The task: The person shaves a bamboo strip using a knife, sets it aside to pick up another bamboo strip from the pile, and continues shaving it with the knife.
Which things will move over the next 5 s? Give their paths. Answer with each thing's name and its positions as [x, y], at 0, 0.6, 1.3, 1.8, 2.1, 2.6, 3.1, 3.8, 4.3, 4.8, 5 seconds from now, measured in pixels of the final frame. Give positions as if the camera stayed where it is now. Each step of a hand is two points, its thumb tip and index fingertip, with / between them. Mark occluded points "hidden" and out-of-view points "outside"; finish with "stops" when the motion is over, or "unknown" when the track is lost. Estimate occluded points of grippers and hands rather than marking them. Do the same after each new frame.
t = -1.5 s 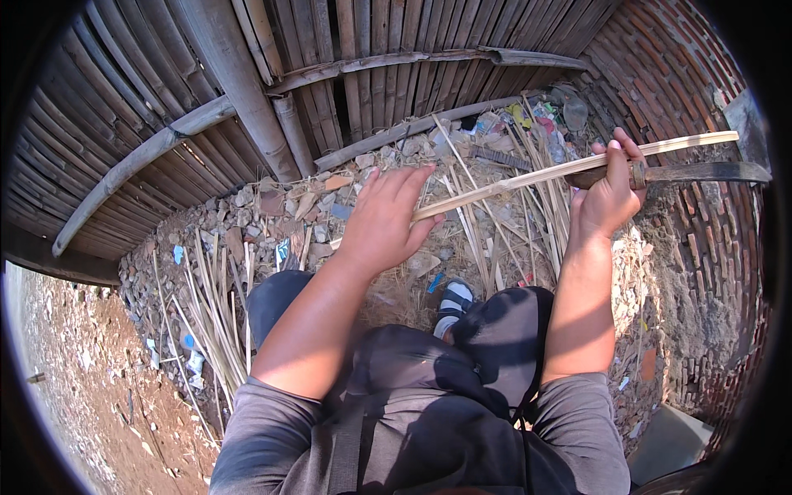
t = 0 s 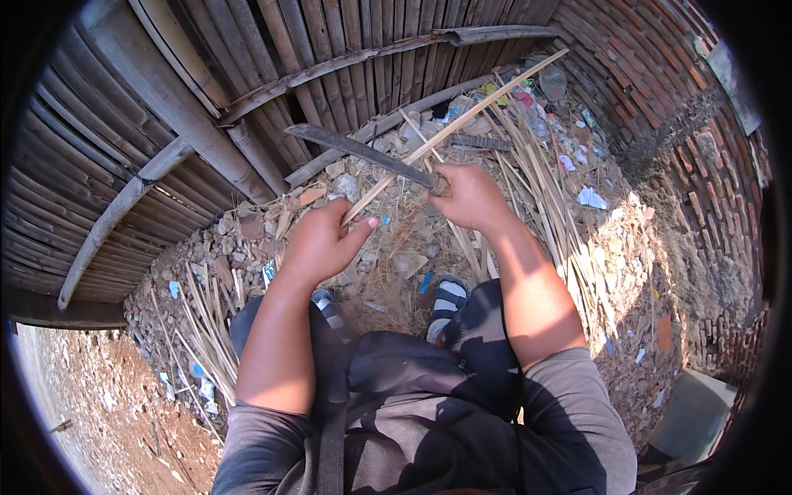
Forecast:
long dark knife with wooden handle: [374, 157] [412, 128] [375, 152] [373, 150] [394, 138] [475, 116] [526, 117] [478, 104] [372, 156] [374, 158] [416, 131]
long pale bamboo strip: [441, 136] [442, 128] [448, 139] [449, 128] [444, 135] [453, 148] [455, 149] [401, 163] [382, 178] [389, 188] [384, 188]
left hand: [374, 224]/[348, 226] [383, 231]/[356, 230] [379, 230]/[350, 229] [381, 233]/[353, 232] [375, 231]/[347, 228] [363, 237]/[339, 232] [357, 237]/[327, 234] [366, 211]/[347, 194] [363, 216]/[335, 223] [372, 229]/[343, 232] [371, 228]/[340, 230]
right hand: [431, 193]/[441, 179] [438, 188]/[443, 173] [426, 203]/[433, 179] [424, 197]/[430, 181] [434, 191]/[441, 178] [469, 169]/[474, 162] [492, 144]/[494, 145] [444, 152]/[439, 140] [426, 198]/[435, 181] [434, 196]/[442, 182] [448, 182]/[455, 171]

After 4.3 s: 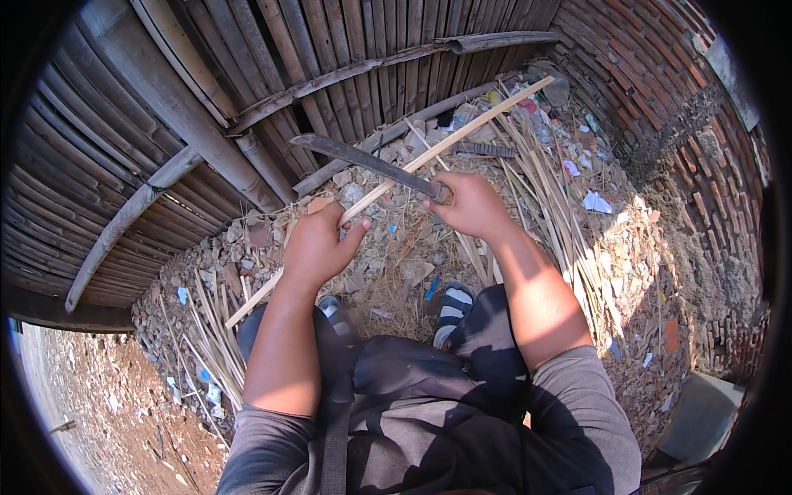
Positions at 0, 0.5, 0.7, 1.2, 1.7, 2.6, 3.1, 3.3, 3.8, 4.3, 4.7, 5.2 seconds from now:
long dark knife with wooden handle: [375, 165] [377, 167] [418, 139] [419, 132] [432, 129] [432, 127] [380, 170] [441, 130] [451, 120] [413, 141] [408, 146] [423, 136]
long pale bamboo strip: [385, 187] [392, 197] [387, 196] [380, 195] [376, 188] [378, 205] [374, 207] [376, 209] [378, 194] [375, 184] [373, 186] [369, 191]
left hand: [367, 224]/[340, 231] [376, 236]/[347, 240] [375, 236]/[345, 238] [369, 238]/[340, 243] [363, 230]/[338, 235] [366, 244]/[342, 247] [366, 243]/[338, 246] [368, 242]/[340, 246] [364, 235]/[339, 232] [360, 232]/[332, 231] [359, 227]/[331, 228] [358, 220]/[336, 225]
right hand: [428, 206]/[437, 189] [436, 203]/[444, 189] [450, 190]/[457, 178] [446, 186]/[457, 169] [457, 184]/[464, 169] [458, 189]/[465, 171] [433, 210]/[439, 191] [463, 184]/[472, 167] [474, 175]/[483, 158] [450, 193]/[456, 173] [448, 196]/[455, 179] [453, 190]/[459, 173]

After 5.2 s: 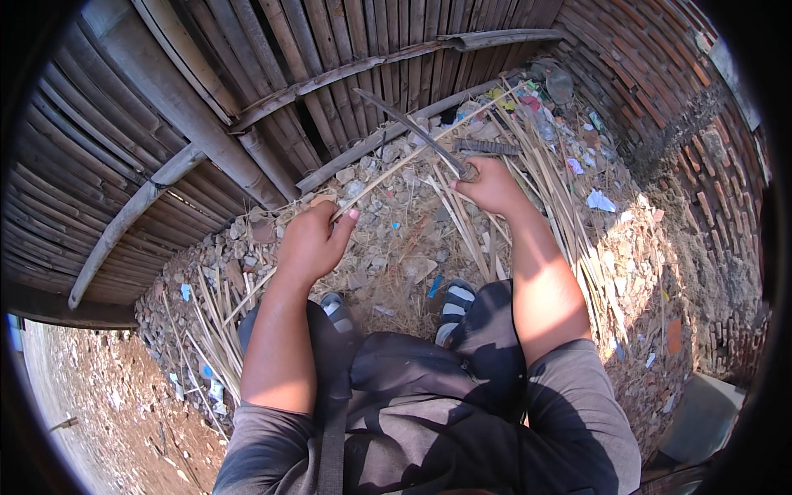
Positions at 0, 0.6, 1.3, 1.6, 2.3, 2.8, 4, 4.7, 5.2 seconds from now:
long dark knife with wooden handle: [421, 134] [453, 115] [402, 138] [443, 111] [460, 114] [420, 129] [397, 144] [415, 132] [414, 138]
long pale bamboo strip: [368, 189] [367, 185] [376, 175] [368, 177] [370, 183] stops
left hand: [356, 218]/[335, 223] [343, 206]/[331, 215] [348, 204]/[335, 214] [338, 203]/[327, 214] [344, 205]/[331, 214] stops
right hand: [452, 187]/[458, 170] [469, 174]/[476, 161] [445, 187]/[454, 168] [458, 178]/[465, 163] [464, 177]/[475, 163] [449, 183]/[457, 168] [439, 195]/[447, 177] [448, 187]/[456, 173] [449, 191]/[455, 172]

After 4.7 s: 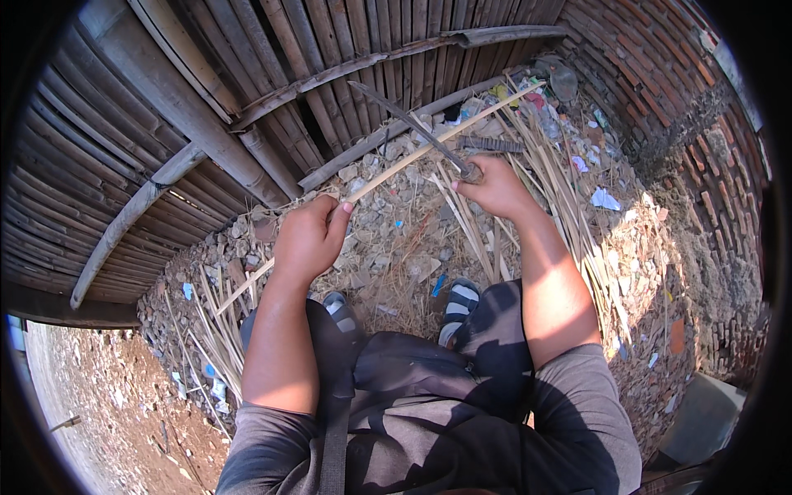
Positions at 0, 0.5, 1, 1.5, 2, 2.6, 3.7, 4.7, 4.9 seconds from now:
long dark knife with wooden handle: [421, 130] [420, 135] [410, 146] [406, 148] [448, 112] [460, 114] [404, 147] stops
right hand: [454, 186]/[462, 172] [456, 190]/[462, 170] [451, 196]/[459, 174] [450, 195]/[458, 177] [472, 175]/[483, 161] [475, 175]/[486, 163] [441, 196]/[447, 176] stops

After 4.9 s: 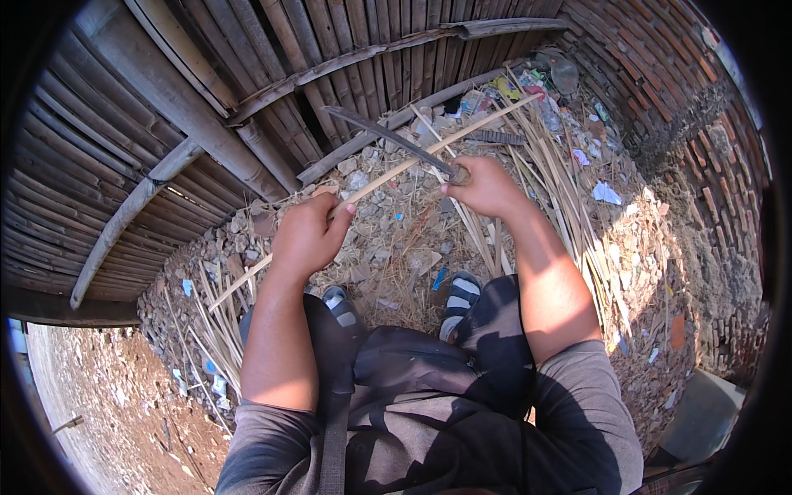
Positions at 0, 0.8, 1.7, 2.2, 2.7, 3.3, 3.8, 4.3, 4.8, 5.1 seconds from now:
long dark knife with wooden handle: [402, 142] [404, 142] [399, 141] [417, 129] [425, 125] [408, 140] stops
left hand: [351, 207]/[335, 217] [348, 210]/[335, 207] [335, 204]/[331, 198] [330, 204]/[329, 193] [329, 204]/[328, 195] [333, 206]/[327, 195] [333, 207]/[328, 197] stops
right hand: [443, 190]/[451, 168] [445, 190]/[453, 172] [451, 187]/[460, 168] [458, 180]/[464, 159] [461, 179]/[469, 161] [451, 189]/[460, 170] stops

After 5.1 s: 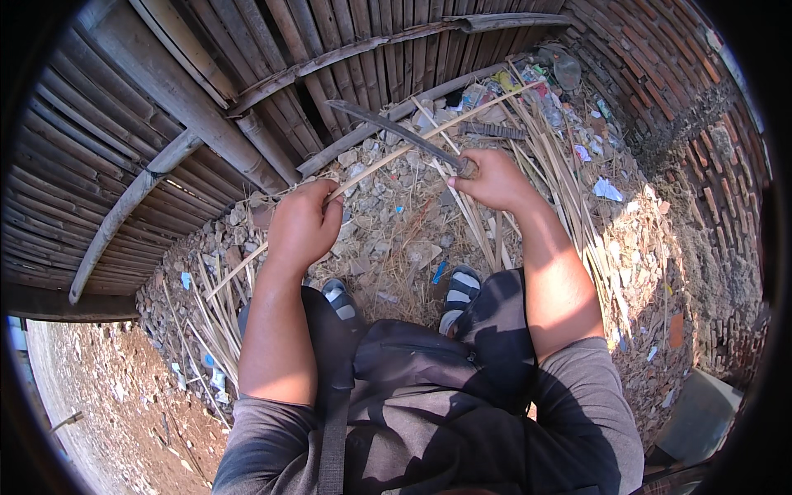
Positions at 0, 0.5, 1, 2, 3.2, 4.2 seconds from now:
long dark knife with wooden handle: [407, 135] [442, 105] [431, 114] [427, 117] [434, 113] [377, 150]
long pale bamboo strip: [365, 173] [370, 172] [371, 175] [381, 170] [383, 172] [383, 184]
left hand: [339, 200]/[334, 190] [340, 200]/[333, 195] [342, 200]/[332, 197] [354, 199]/[338, 210] [365, 212]/[341, 215] [378, 230]/[358, 229]
right hand: [449, 182]/[461, 161] [468, 168]/[477, 149] [461, 168]/[473, 149] [460, 177]/[469, 159] [456, 165]/[466, 149] [428, 195]/[432, 177]

